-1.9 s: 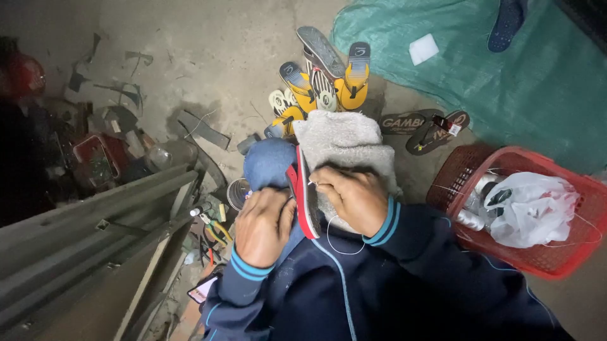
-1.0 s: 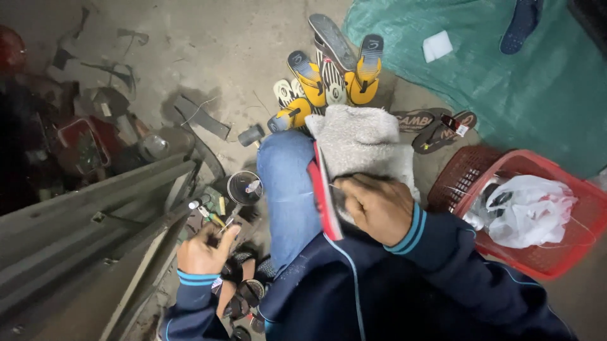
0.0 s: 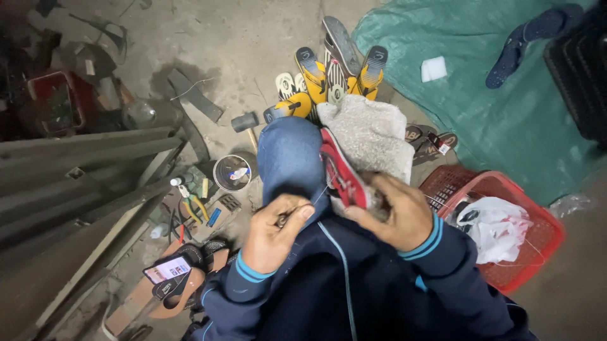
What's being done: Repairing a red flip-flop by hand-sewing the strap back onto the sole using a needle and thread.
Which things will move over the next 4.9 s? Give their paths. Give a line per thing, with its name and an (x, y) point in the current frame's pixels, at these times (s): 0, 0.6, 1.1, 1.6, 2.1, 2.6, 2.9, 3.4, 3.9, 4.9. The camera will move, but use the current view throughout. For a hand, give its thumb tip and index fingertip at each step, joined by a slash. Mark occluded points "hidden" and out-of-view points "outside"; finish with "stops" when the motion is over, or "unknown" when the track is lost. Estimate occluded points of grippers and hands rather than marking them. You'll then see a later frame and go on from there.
red flip-flop: (343, 172) (361, 162) (364, 161) (367, 159) (345, 165) (343, 163) (336, 166) (325, 174) (327, 175) (331, 176)
sewing awl needle: (305, 207) (313, 171) (368, 163) (368, 163) (342, 176) (338, 175) (341, 172) (311, 174) (308, 179) (299, 184)
white thread: (322, 193) (345, 160) (355, 161) (357, 161) (378, 174) (397, 187) (408, 194) (388, 147) (377, 165) (305, 183)
left hand: (309, 207)/(312, 207) (310, 183)/(310, 178) (356, 189)/(366, 168) (356, 189)/(365, 170) (322, 190)/(337, 174) (326, 189)/(336, 178) (332, 180)/(342, 171) (306, 180)/(308, 179) (313, 189)/(311, 179) (314, 190)/(288, 187)
right hand: (346, 211)/(360, 178) (400, 158)/(404, 183) (399, 159)/(413, 182) (395, 166)/(387, 167) (341, 194)/(366, 183) (342, 191)/(365, 177) (335, 208)/(360, 178) (422, 130)/(433, 132) (394, 184)/(376, 191) (344, 182)/(314, 168)

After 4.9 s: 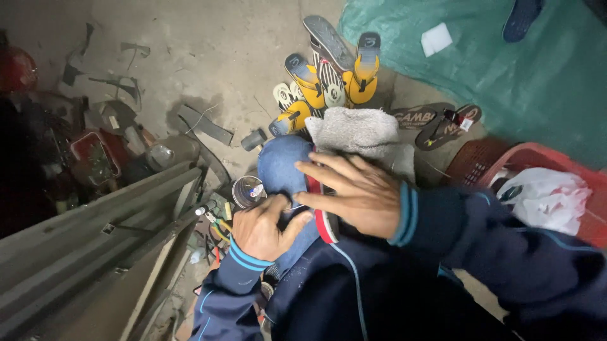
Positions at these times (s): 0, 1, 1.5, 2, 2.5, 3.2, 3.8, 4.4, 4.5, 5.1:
red flip-flop: (319, 199) (334, 190) (331, 194) (331, 196) (317, 194) (316, 197) (343, 180) (350, 175) (350, 175) (346, 179)
sewing awl needle: (293, 208) (295, 215) (296, 214) (294, 215) (263, 233) (274, 222) (327, 204) (333, 193) (334, 194) (346, 198)
white thread: (299, 207) (304, 208) (306, 209) (300, 208) (289, 214) (299, 207) (330, 186) (343, 184) (342, 182) (414, 170)
left hand: (308, 213)/(284, 213) (288, 230)/(289, 218) (287, 230)/(295, 212) (323, 222)/(291, 225) (288, 232)/(257, 249) (288, 219)/(277, 238) (330, 215)/(330, 217) (334, 190)/(332, 191) (336, 198)/(335, 198) (346, 207)/(346, 205)
right hand: (335, 201)/(299, 196) (345, 172)/(324, 181) (352, 187)/(317, 192) (347, 193)/(325, 196) (337, 204)/(302, 180) (384, 230)/(373, 247) (369, 217)/(394, 206) (379, 203)/(403, 200) (379, 204)/(403, 200) (495, 145)/(482, 183)

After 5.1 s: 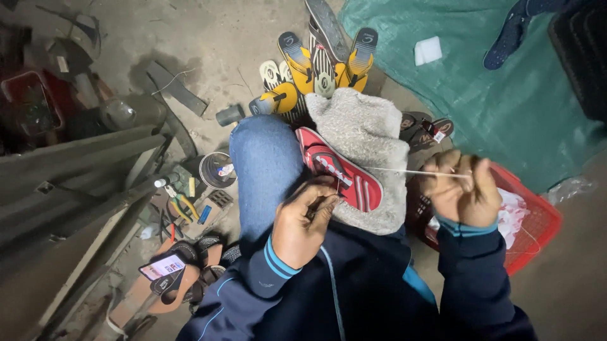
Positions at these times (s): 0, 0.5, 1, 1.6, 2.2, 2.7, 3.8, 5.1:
red flip-flop: (340, 170) (338, 172) (339, 170) (347, 175) (350, 175) (352, 174) (338, 172) (326, 164)
sewing awl needle: (337, 189) (336, 194) (339, 187) (277, 179) (357, 191) (361, 186) (340, 185) (331, 175)
white thread: (403, 171) (379, 187) (387, 206) hidden hidden hidden (427, 176) (427, 176)
left hand: (335, 199)/(336, 197) (336, 196)/(336, 199) (340, 185)/(342, 191) (282, 195)/(285, 177) (338, 213)/(351, 191) (338, 211)/(351, 190) (315, 204)/(333, 182) (314, 193)/(329, 175)
right hand: (483, 158)/(465, 193) (357, 216)/(366, 178) (362, 212)/(381, 213) (383, 180)/(396, 206) (381, 182)/(391, 211) (380, 184)/(388, 206) (345, 196)/(360, 189) (333, 186)/(354, 173)

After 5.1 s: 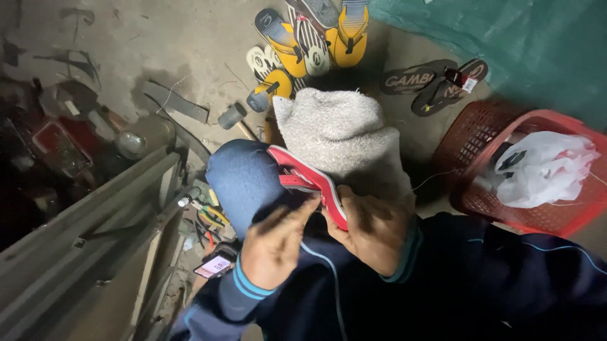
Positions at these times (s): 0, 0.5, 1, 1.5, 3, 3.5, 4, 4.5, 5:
red flip-flop: (310, 185) (302, 192) (289, 203) (301, 204) (297, 207) (304, 200) (297, 199) (297, 198) (297, 204)
sewing awl needle: (317, 198) (294, 210) (267, 211) (279, 215) (273, 219) (252, 233) (267, 226) (257, 233) (250, 244)
white thread: (429, 179) (429, 179) (326, 197) (325, 223) hidden (268, 222) (278, 219) (273, 222) (275, 216)
left hand: (301, 222)/(314, 199) (288, 222)/(292, 206) (265, 217)/(271, 209) (273, 230)/(279, 212) (281, 222)/(273, 227) (249, 239)/(239, 236) (265, 238)/(270, 217) (285, 234)/(249, 245) (267, 242)/(255, 246)
right hand: (324, 207)/(344, 190) (285, 240)/(317, 208) (350, 180)/(362, 176) (347, 247)/(339, 254) (320, 208)/(273, 208) (311, 195)/(304, 204) (314, 193)/(302, 201) (307, 211)/(289, 203) (337, 235)/(318, 204)

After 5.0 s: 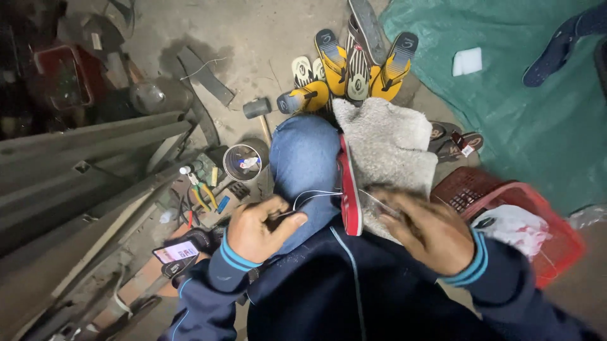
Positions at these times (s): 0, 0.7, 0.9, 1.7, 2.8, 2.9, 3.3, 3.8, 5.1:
red flip-flop: (349, 186) (347, 192) (351, 186) (367, 185) (384, 183) (382, 184) (384, 184) (386, 181) (376, 179)
sewing awl needle: (284, 214) (306, 201) (333, 197) (356, 205) (351, 205) (358, 202) (405, 205) (401, 200) (376, 197)
white thread: (318, 193) (327, 194) (340, 183) (432, 188) hidden hidden hidden (391, 194) (366, 196)
left hand: (303, 215)/(286, 219) (317, 205)/(318, 209) (333, 198)/(340, 185) (364, 206)/(363, 205) (340, 224)/(345, 206) (343, 232)/(343, 205) (373, 226)/(394, 209) (379, 218)/(397, 202) (347, 221)/(373, 196)
right hand: (380, 222)/(370, 190) (441, 258)/(425, 265) (353, 233)/(370, 182) (525, 177)/(508, 198) (437, 199)/(443, 220) (430, 200)/(435, 218) (422, 200)/(432, 217) (418, 204)/(424, 213) (388, 211)/(403, 214)

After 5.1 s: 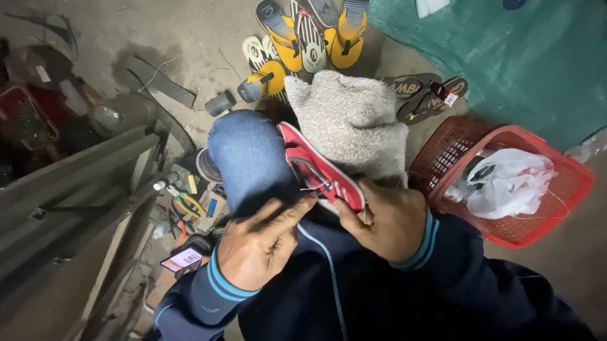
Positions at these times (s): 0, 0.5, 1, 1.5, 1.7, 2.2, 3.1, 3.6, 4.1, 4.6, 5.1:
red flip-flop: (320, 170) (311, 167) (290, 182) (293, 181) (289, 182) (277, 187) (294, 188) (295, 181) (297, 183) (294, 185) (298, 178)
sewing awl needle: (316, 192) (316, 186) (271, 189) (280, 193) (277, 193) (227, 207) (274, 209) (275, 199) (294, 235) (283, 219) (281, 212)
white thread: (311, 189) (413, 189) (335, 176) (309, 203) (301, 185) (253, 198) (293, 193) (337, 169) (284, 191) (345, 199) (328, 198)
left hand: (290, 223)/(310, 193) (297, 201)/(313, 181) (265, 203)/(272, 191) (282, 207)/(280, 193) (280, 203)/(278, 193) (237, 212)/(212, 225) (285, 204)/(285, 210) (283, 207)/(277, 187) (323, 226)/(291, 218) (306, 219)/(287, 205) (290, 199)/(295, 200)
right hand: (337, 201)/(355, 201) (316, 201)/(342, 207) (400, 146)/(411, 136) (329, 235)/(318, 235) (309, 188)/(300, 176) (307, 194)/(302, 177) (371, 171)/(357, 164) (438, 143)/(444, 137) (324, 200)/(335, 217) (363, 213)/(372, 232) (308, 227)/(331, 206)

